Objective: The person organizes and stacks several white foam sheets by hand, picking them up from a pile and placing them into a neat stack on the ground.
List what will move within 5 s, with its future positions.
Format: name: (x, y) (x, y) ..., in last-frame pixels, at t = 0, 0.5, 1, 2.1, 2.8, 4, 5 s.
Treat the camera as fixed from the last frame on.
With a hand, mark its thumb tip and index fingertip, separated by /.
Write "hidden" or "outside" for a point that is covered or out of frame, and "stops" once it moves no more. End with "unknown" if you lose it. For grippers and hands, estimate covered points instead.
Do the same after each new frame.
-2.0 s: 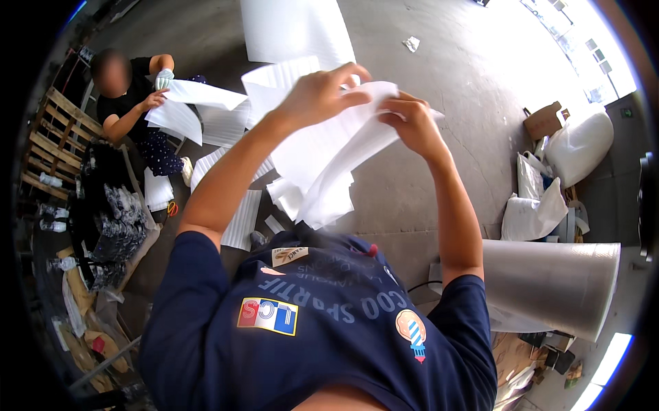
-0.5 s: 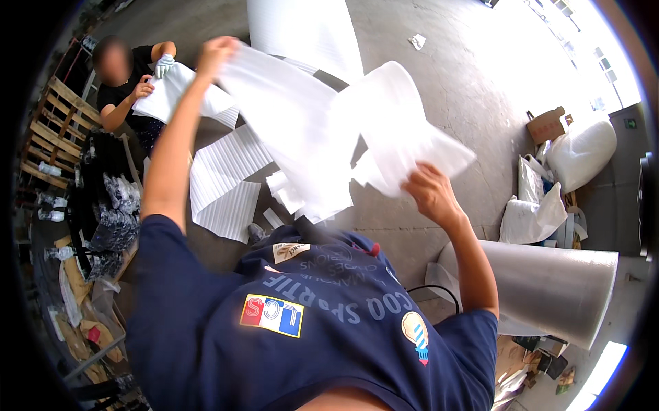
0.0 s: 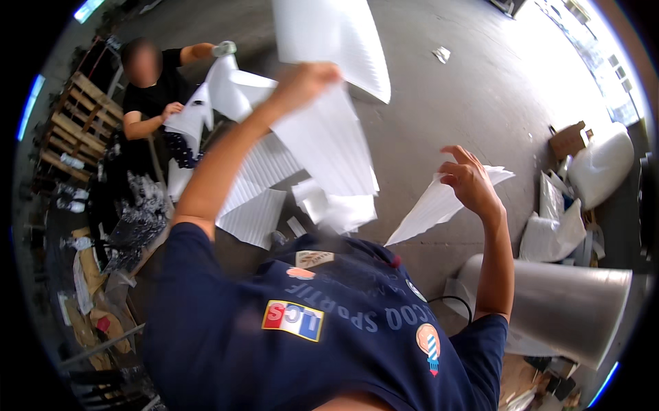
long white foam sheet: (329, 144) (355, 148) (339, 178) (312, 135) (329, 164) (271, 123) (314, 181)
bunch of white foam pieces: (438, 203) (407, 174) (401, 165) (390, 183) (397, 171) (442, 212) (382, 170)
left hand: (333, 75)/(333, 76) (361, 111)/(354, 111) (379, 114)/(373, 118) (393, 111)/(388, 114) (378, 118)/(370, 118) (306, 67)/(301, 68) (360, 122)/(355, 121)
right hand: (450, 180)/(445, 178) (429, 130)/(425, 123) (393, 115)/(390, 115) (412, 154)/(409, 148) (397, 130)/(393, 130) (456, 185)/(451, 184) (386, 125)/(379, 121)

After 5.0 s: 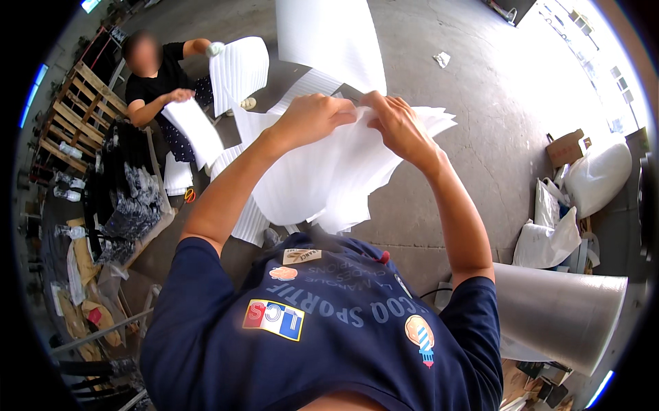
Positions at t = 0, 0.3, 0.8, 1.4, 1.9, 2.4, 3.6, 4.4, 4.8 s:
long white foam sheet: (304, 175) (292, 178) (254, 157) (295, 151) (297, 166) (286, 190) (315, 136) (295, 163) (281, 125)
bunch of white foam pieces: (371, 164) (374, 167) (399, 166) (355, 172) (363, 168) (361, 175) (348, 161) (359, 154) (353, 127)
left hand: (350, 117)/(346, 116) (354, 105)/(349, 110) (212, 61)/(210, 67) (371, 113)/(364, 113) (337, 123)/(334, 122) (341, 118)/(335, 123) (332, 113)/(325, 111) (334, 103)/(332, 105) (286, 67)/(286, 73)
right hand: (375, 121)/(369, 117) (377, 116)/(371, 112) (424, 229)/(419, 227) (380, 149)/(374, 141) (374, 131)/(368, 130) (360, 128)/(353, 123) (380, 138)/(373, 133) (353, 112)/(347, 106) (385, 137)/(373, 132)

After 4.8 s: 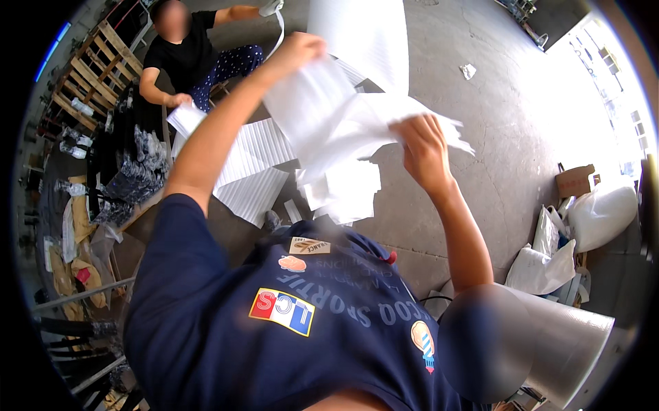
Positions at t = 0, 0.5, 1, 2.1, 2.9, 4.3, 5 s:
long white foam sheet: (307, 108) (233, 106) (332, 164) hidden hidden hidden hidden
bunch of white foam pieces: (381, 121) (439, 204) (371, 177) (347, 213) (346, 201) (363, 191) (363, 191)
long white foam sheet: (252, 154) (252, 154) (252, 154) (252, 154) (252, 154) (252, 154) (261, 177)
left hand: (322, 50)/(320, 56) (220, 52)/(222, 49) (371, 147)/(380, 141) (345, 179)/(346, 178) (283, 211)/(286, 215) (264, 225)/(264, 228) (259, 220)/(259, 223)
right hand: (411, 138)/(400, 130) (452, 216)/(448, 214) (365, 169)/(345, 136) (355, 203)/(359, 203) (367, 198)/(367, 202) (309, 231)/(308, 231) (302, 219)/(300, 218)

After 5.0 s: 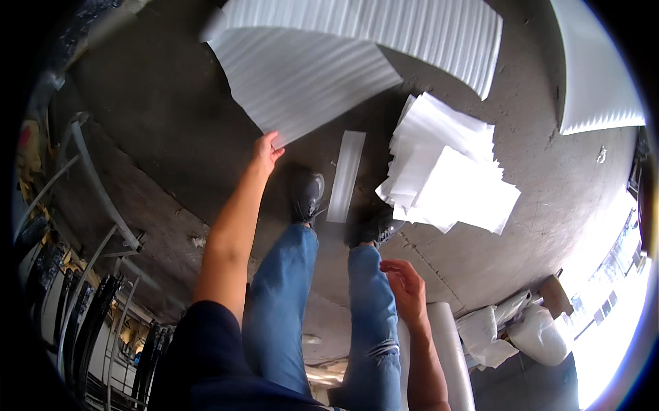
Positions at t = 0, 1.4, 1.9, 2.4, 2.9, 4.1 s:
long white foam sheet: (329, 46) (627, 299) (599, 336) hidden hidden (606, 340)

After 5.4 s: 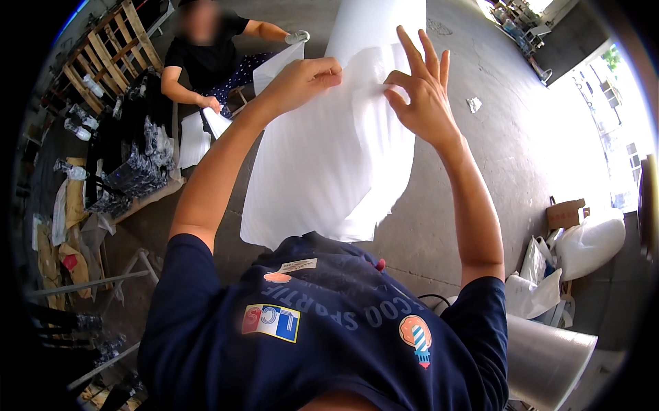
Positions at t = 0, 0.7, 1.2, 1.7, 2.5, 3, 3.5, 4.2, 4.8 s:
long white foam sheet: (314, 159) (310, 166) (293, 169) (253, 140) (312, 153) (313, 166) (308, 164) (253, 155) (318, 168)
bunch of white foam pieces: (386, 144) (376, 135) (353, 147) (388, 186) (360, 167) (368, 145) (367, 139) (428, 235) (382, 155)
left hand: (340, 80)/(333, 82) (343, 87)/(332, 86) (331, 86)/(326, 90) (191, 39)/(191, 43) (333, 86)/(331, 89) (332, 98)/(327, 97) (322, 83)/(319, 87) (205, 43)/(206, 44) (344, 97)/(341, 98)
right hand: (393, 88)/(389, 85) (374, 81)/(373, 71) (343, 97)/(347, 96) (401, 244)/(400, 244) (377, 114)/(373, 106) (366, 105)/(361, 104) (337, 91)/(332, 87) (425, 226)/(425, 224) (379, 109)/(371, 104)

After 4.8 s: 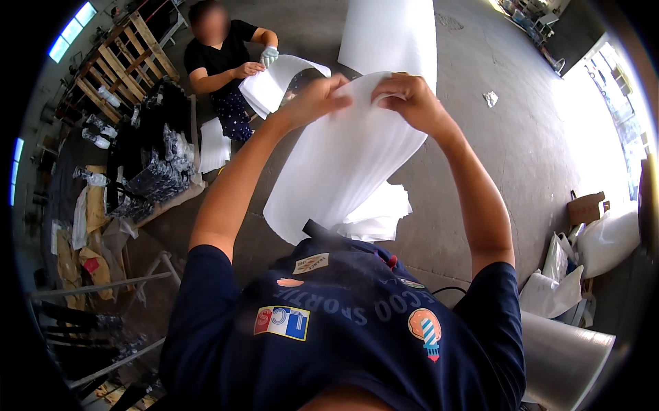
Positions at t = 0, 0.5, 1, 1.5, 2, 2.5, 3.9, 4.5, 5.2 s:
long white foam sheet: (329, 164) (346, 160) (335, 162) (322, 149) (253, 150) (281, 158) (333, 176) (311, 169) (290, 115)
bunch of white foam pieces: (391, 149) (417, 145) (392, 142) (372, 138) (391, 180) (414, 186) (402, 149) (374, 130) (430, 217)
left hand: (351, 94)/(348, 96) (363, 106)/(362, 106) (352, 82)/(350, 87) (322, 58)/(326, 67) (189, 42)/(193, 46) (314, 56)/(317, 58) (367, 112)/(365, 112) (339, 75)/(341, 83) (297, 22)/(295, 23)
right hand: (385, 103)/(377, 99) (424, 99)/(417, 100) (370, 81)/(367, 80) (341, 68)/(332, 64) (431, 233)/(426, 229) (410, 156)/(410, 154) (385, 118)/(376, 115) (376, 124)/(369, 119) (430, 194)/(428, 188)

